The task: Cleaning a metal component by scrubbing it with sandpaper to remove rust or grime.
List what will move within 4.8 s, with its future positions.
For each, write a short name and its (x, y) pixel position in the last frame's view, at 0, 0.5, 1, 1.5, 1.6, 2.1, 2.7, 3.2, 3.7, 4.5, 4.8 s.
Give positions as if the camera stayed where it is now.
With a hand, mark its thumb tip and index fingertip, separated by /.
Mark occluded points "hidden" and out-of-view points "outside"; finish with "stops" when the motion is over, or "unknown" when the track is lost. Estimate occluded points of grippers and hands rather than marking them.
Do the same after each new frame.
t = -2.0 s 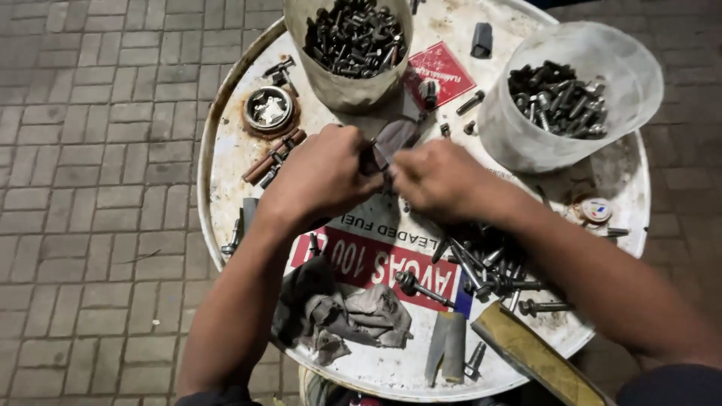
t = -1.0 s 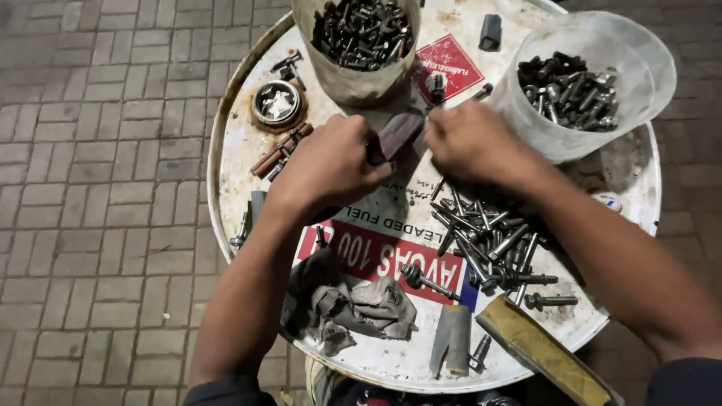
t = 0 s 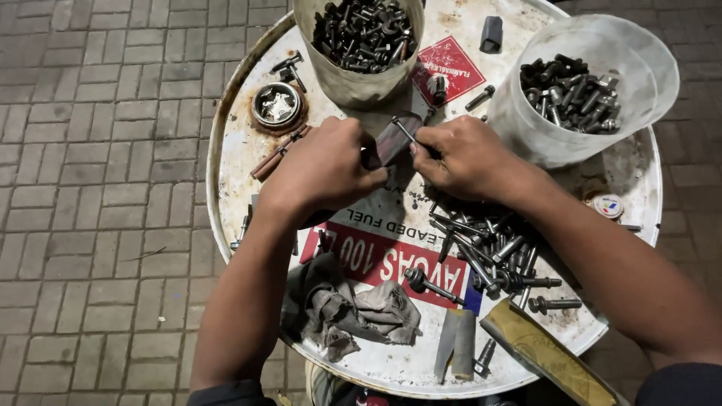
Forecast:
thin metal bolt: (404, 131) (409, 129) (413, 127) (428, 126) (431, 126) (451, 209) (442, 203) stops
thin metal bolt: (445, 196) (445, 196) (445, 196) (445, 196) (445, 196) (445, 196) (445, 196) (445, 196) (444, 188) (407, 124) (420, 126)
left hand: (383, 185)/(368, 186) (385, 189)/(372, 188) (389, 186)/(375, 188) (386, 186)/(372, 186) (385, 184)/(371, 184) (384, 178)/(374, 164) (382, 176)/(376, 162) (383, 178)/(379, 164) (382, 180)/(381, 167) (391, 187)/(370, 187) (386, 180)/(368, 180)
right hand: (415, 155)/(435, 161) (406, 181)/(419, 174) (417, 167)/(432, 157) (419, 173)/(431, 168) (434, 159)/(450, 153) (458, 209)/(450, 201) (466, 210)/(461, 196) (468, 241)/(444, 207) (457, 216)/(428, 171) (420, 144)/(429, 141) (426, 147)/(415, 126)

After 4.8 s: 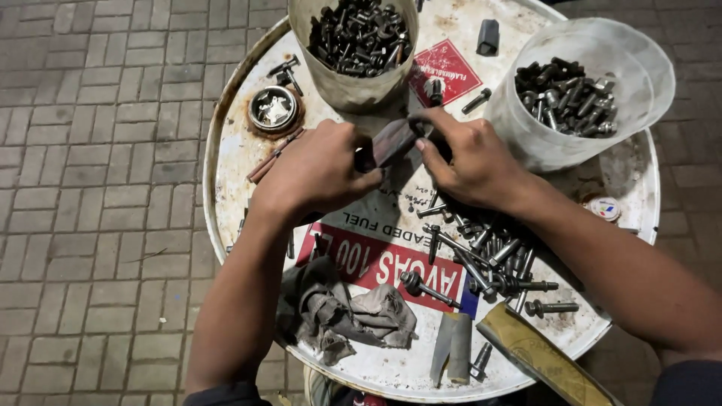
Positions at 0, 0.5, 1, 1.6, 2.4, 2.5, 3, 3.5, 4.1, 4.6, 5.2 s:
sandpaper-wrapped block: (393, 141) (395, 140) (399, 133) (392, 145) (404, 131) (400, 136) stops
thin metal bolt: (415, 129) (414, 120) (381, 139) hidden hidden hidden hidden (420, 109) hidden hidden (380, 137)
left hand: (383, 182)/(365, 182) (380, 184)/(366, 182) (389, 175)/(372, 185) (392, 176)/(374, 183) (395, 173)/(374, 186) (395, 174)/(376, 184) (394, 171)/(379, 185) (391, 169)/(385, 144) (393, 167)/(387, 135) (393, 168)/(375, 174) (389, 170)/(373, 174)
right hand: (423, 149)/(412, 128) (415, 152)/(398, 126) (407, 170)/(383, 145) (419, 151)/(402, 120) (411, 169)/(391, 144) (404, 180)/(382, 156) (415, 165)/(394, 144) (422, 135)/(402, 114) (418, 140)/(399, 114) (411, 154)/(389, 129) (398, 166)/(379, 147)

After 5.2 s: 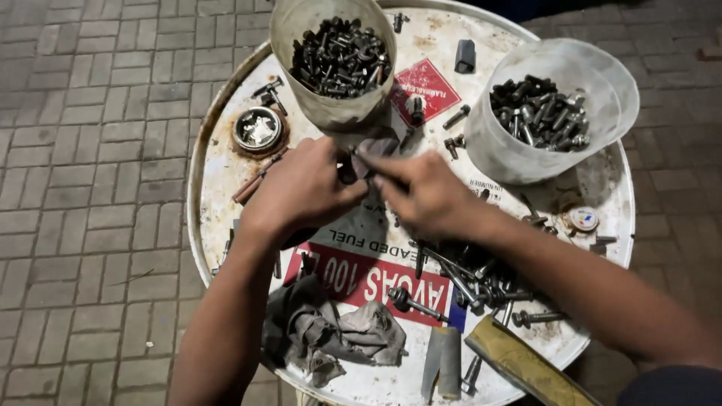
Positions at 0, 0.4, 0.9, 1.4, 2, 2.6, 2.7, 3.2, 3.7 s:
thin metal bolt: (359, 156) (388, 129) hidden hidden hidden hidden hidden hidden (382, 129)
left hand: (372, 185)/(356, 189) (377, 181)/(356, 188) (369, 190)/(351, 196) (370, 191)/(352, 189) (368, 191)/(358, 172) (372, 180)/(352, 196) (372, 182)/(350, 198) (369, 189)/(354, 193) (364, 181)/(362, 178)
right hand: (380, 181)/(361, 163) (392, 163)/(372, 141) (386, 176)/(364, 150) (384, 173)/(367, 157) (386, 174)/(361, 140) (379, 181)/(361, 160) (380, 179)/(359, 159) (380, 170)/(360, 149) (391, 154)/(370, 131)

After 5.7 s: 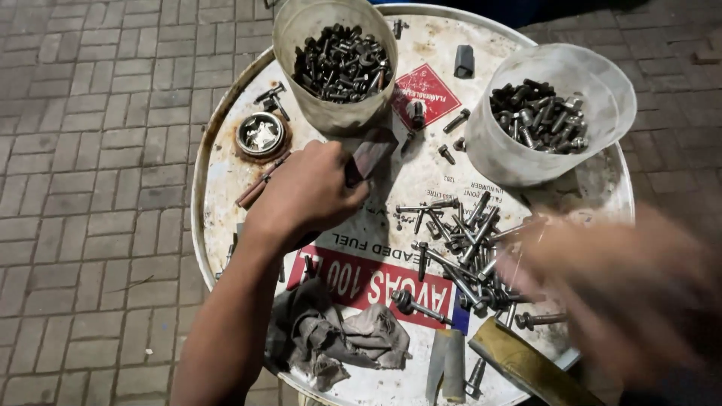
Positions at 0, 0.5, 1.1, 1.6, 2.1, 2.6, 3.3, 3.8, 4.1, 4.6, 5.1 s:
thin metal bolt: hidden hidden hidden (384, 139) (389, 142) (391, 148) hidden hidden hidden hidden (369, 146)
left hand: (367, 192)/(354, 190) (369, 189)/(363, 181) (368, 190)/(361, 181) (374, 191)/(360, 196) (372, 191)/(359, 192) (374, 185)/(357, 194) (387, 181)/(371, 190) (382, 181)/(368, 188) (379, 179)/(371, 193) (382, 184)/(371, 194) (383, 183)/(377, 166)

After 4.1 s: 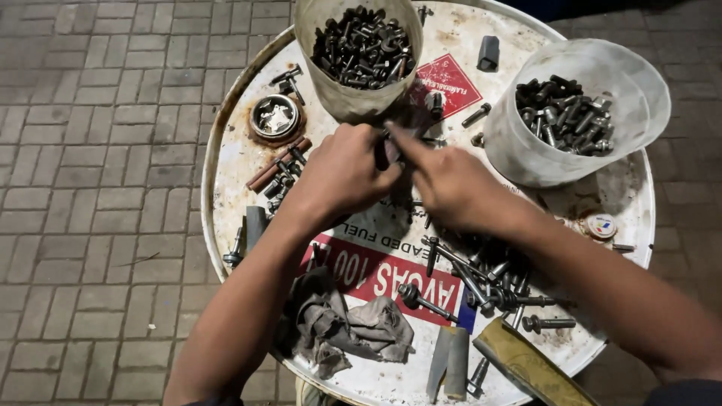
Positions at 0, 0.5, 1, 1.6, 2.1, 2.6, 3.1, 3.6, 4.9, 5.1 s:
thin metal bolt: hidden hidden (384, 135) (383, 143) (419, 110) (384, 141) hidden hidden (397, 123) (400, 121)
left hand: (394, 169)/(383, 184) (396, 175)/(384, 185) (397, 174)/(391, 156) (398, 178)/(388, 161) (395, 177)/(374, 188) (392, 191)/(374, 199) (395, 176)/(389, 170) (399, 186)/(380, 192) (391, 179)/(380, 178) (394, 180)/(376, 190)
right hand: (417, 175)/(390, 130) (428, 157)/(414, 128) (417, 153)/(396, 115) (410, 171)/(391, 128) (432, 160)/(423, 134) (412, 178)/(392, 136) (421, 155)/(410, 123) (408, 179)/(395, 147) (412, 170)/(397, 126) (407, 176)/(386, 136)

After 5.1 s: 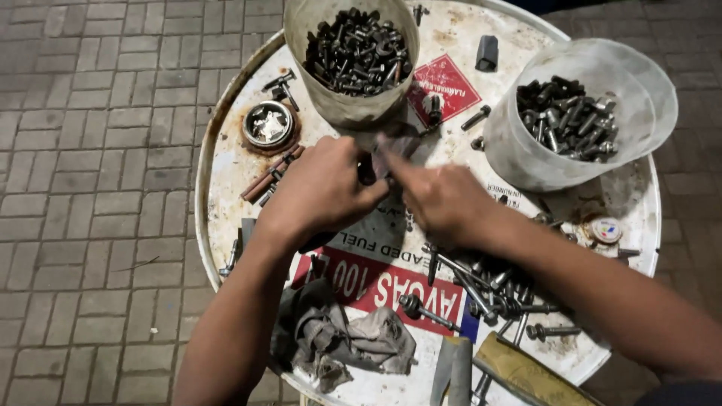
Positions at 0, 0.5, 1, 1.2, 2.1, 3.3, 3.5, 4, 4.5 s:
thin metal bolt: (398, 128) (407, 123) (415, 118) hidden hidden hidden hidden hidden (371, 154)
left hand: (393, 191)/(374, 201) (391, 183)/(376, 191) (391, 196)/(375, 202) (387, 193)/(374, 202) (395, 189)/(371, 205) (390, 189)/(375, 175) (388, 184)/(376, 174) (390, 188)/(369, 203) (383, 191)/(374, 190)
right hand: (406, 184)/(383, 143) (401, 190)/(384, 150) (411, 170)/(396, 133) (406, 182)/(386, 141) (404, 181)/(386, 143) (408, 163)/(380, 122) (396, 159)/(381, 138) (413, 164)/(398, 134) (398, 192)/(376, 140)

